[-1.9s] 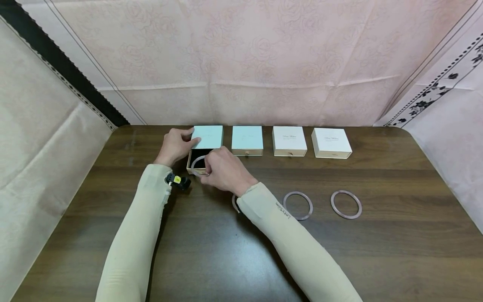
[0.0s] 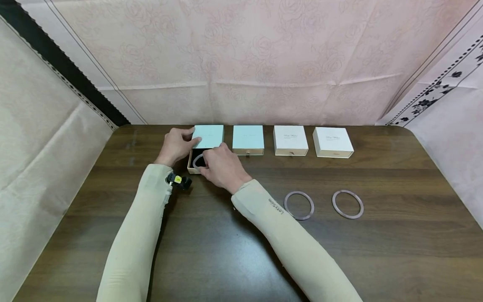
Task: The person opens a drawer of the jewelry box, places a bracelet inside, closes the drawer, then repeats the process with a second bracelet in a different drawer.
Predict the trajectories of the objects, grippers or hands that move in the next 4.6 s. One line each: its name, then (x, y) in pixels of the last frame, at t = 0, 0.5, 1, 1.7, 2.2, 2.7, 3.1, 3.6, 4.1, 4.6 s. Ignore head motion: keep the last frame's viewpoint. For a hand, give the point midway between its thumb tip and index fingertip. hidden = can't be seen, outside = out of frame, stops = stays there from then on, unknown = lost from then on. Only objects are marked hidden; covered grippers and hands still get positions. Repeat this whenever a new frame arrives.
right hand: (203, 169) (202, 166) (200, 166) (198, 162) (198, 160) (198, 160) (197, 161) (197, 161) (200, 165) (207, 163)

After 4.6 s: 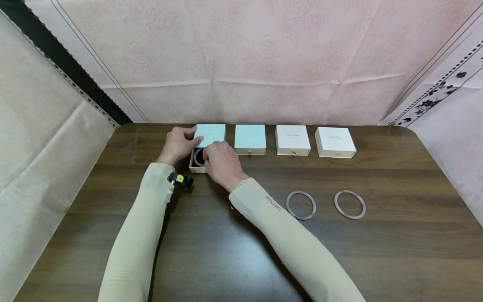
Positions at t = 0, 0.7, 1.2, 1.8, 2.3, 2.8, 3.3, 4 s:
right hand: (209, 163) (207, 169) (209, 175) (208, 173) (207, 173) (206, 172) stops

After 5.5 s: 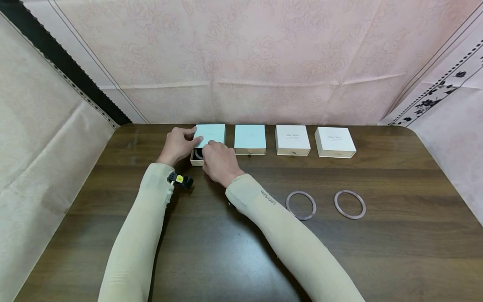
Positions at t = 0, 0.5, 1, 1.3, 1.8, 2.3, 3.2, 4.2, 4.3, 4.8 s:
right hand: (206, 165) (206, 163) (206, 161) (206, 161) (206, 159) (206, 158) (207, 155) (206, 154) (206, 154) (210, 149)

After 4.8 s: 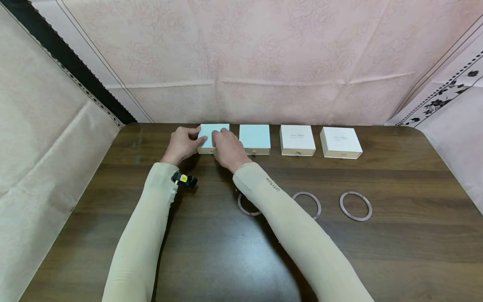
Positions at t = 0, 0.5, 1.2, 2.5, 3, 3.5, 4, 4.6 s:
left hand: (202, 132) (202, 131) (202, 131) (200, 130) (197, 127) (212, 125) (233, 132) (244, 138)
right hand: (214, 148) (214, 145) (215, 146) (215, 149) (222, 145) (237, 145) (254, 148) (256, 154)

